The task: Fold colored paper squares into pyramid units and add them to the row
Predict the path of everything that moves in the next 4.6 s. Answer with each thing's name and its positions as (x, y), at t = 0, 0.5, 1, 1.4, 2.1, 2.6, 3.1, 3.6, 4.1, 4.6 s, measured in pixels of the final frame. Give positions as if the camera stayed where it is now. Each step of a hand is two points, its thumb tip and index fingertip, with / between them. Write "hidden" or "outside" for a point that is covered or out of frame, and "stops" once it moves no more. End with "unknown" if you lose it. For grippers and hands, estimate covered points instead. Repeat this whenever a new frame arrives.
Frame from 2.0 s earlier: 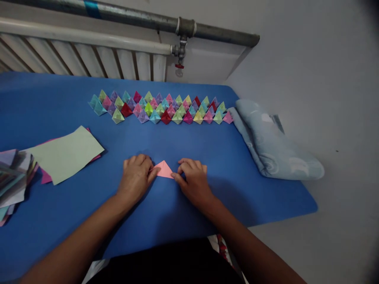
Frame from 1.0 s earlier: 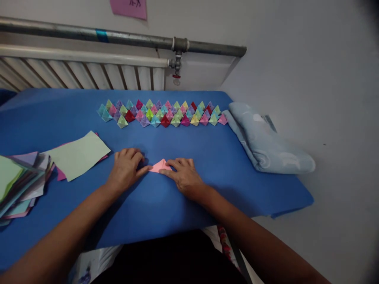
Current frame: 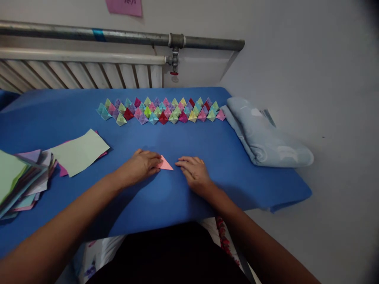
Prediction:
pink folded origami paper: (163, 164) (163, 164) (163, 159) (166, 160) (172, 161) (168, 166) (168, 173) (167, 170) (162, 165) (164, 173)
left hand: (158, 167)/(164, 165) (160, 164)/(162, 165) (159, 156)/(161, 157) (162, 157)/(165, 155) (168, 161)/(165, 161) (168, 167)/(160, 158) (169, 173)/(165, 162) (169, 176)/(164, 183) (165, 179)/(156, 187) (158, 173)/(166, 173)
right hand: (181, 168)/(172, 164) (184, 168)/(177, 165) (181, 165)/(178, 161) (171, 161)/(170, 154) (182, 163)/(173, 162) (172, 160)/(174, 155) (167, 166)/(164, 160) (169, 159)/(169, 162) (159, 156)/(161, 157) (161, 163)/(158, 163)

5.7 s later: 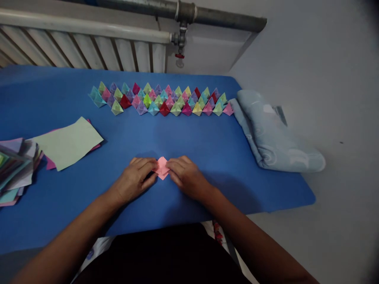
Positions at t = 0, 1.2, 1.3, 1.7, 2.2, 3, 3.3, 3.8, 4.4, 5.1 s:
left hand: (157, 174)/(159, 170) (160, 174)/(166, 167) (160, 175)/(166, 167) (160, 174)/(166, 165) (160, 171)/(166, 166) (164, 167)/(166, 165) (164, 166)/(165, 166) (162, 164)/(164, 165) (161, 160)/(164, 153) (160, 167)/(160, 162)
right hand: (169, 171)/(164, 170) (169, 171)/(164, 170) (169, 172)/(163, 170) (170, 171)/(167, 171) (171, 168)/(169, 170) (170, 166)/(169, 170) (167, 167)/(168, 168) (168, 164)/(168, 168) (171, 162)/(171, 166) (168, 165)/(169, 163)

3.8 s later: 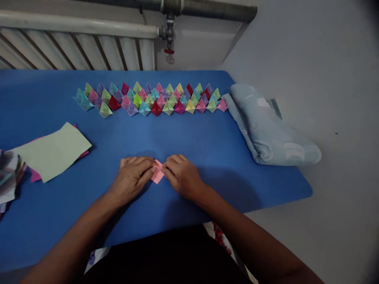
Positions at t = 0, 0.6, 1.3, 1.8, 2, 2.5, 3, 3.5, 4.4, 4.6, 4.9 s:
left hand: (155, 168)/(158, 168) (154, 163)/(157, 156) (153, 170)/(153, 165) (152, 172)/(156, 169) (151, 173)/(156, 169) (150, 174)/(157, 170) (152, 174)/(159, 171) (153, 175)/(159, 171) (155, 165)/(157, 157) stops
right hand: (162, 167)/(162, 171) (165, 164)/(165, 169) (162, 167)/(163, 165) (164, 168)/(161, 170) (165, 170)/(161, 172) (166, 173)/(160, 174) (165, 174)/(160, 173) (165, 169)/(163, 171) (165, 163)/(165, 167) stops

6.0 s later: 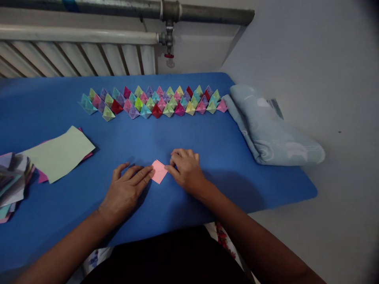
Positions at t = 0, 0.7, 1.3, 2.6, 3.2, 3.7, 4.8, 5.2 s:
pink folded origami paper: (158, 171) (158, 172) (158, 166) (156, 182) (158, 183) (159, 182) (158, 182) (159, 179)
left hand: (143, 180)/(156, 172) (156, 165)/(163, 162) (154, 166)/(146, 167) (149, 190)/(156, 185) (148, 194)/(158, 186) (149, 189)/(160, 186) (155, 191)/(163, 180) (153, 188)/(162, 181)
right hand: (167, 164)/(171, 167) (170, 166)/(174, 166) (169, 165)/(169, 163) (164, 188)/(156, 183) (170, 188)/(161, 181) (169, 189)/(162, 182) (166, 186)/(162, 181) (169, 184)/(165, 182)

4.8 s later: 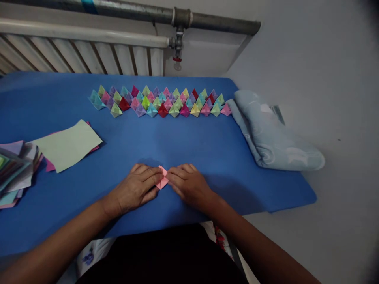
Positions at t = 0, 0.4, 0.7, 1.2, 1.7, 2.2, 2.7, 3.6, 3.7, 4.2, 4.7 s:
left hand: (158, 186)/(166, 176) (156, 183)/(165, 177) (160, 179)/(165, 175) (159, 177)/(162, 175) (160, 178)/(163, 174) (160, 178)/(164, 174) (161, 176)/(163, 175) (162, 171)/(160, 174) (161, 171)/(160, 174) (160, 174)/(160, 173) (157, 176)/(162, 170)
right hand: (169, 183)/(165, 178) (172, 180)/(168, 179) (169, 175)/(168, 176) (167, 177)/(166, 176) (163, 178)/(162, 180) (173, 175)/(167, 174) (170, 175)/(168, 178) stops

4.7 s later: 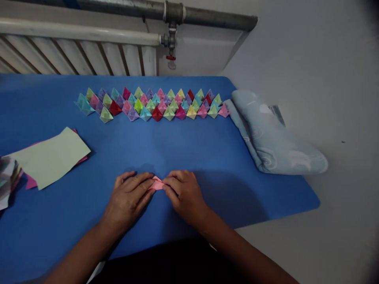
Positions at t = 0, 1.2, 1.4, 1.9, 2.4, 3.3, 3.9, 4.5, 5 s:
pink folded origami paper: (157, 184) (158, 184) (158, 183) (158, 184) (155, 183) (154, 186) (157, 185) (160, 184) (143, 150)
left hand: (152, 188)/(157, 181) (156, 179)/(155, 181) (156, 179)/(153, 180) (154, 179)/(158, 176) (157, 203)/(161, 188) (150, 206)/(154, 187) (159, 201)/(163, 188) (156, 186)/(162, 186) (142, 153)/(143, 158)
right hand: (164, 184)/(160, 183) (163, 184)/(161, 183) (164, 183)/(161, 183) (166, 188)/(159, 184) (167, 192)/(159, 185) (169, 192)/(159, 186) (173, 202)/(167, 188) (182, 196)/(178, 185) (155, 160)/(154, 154)

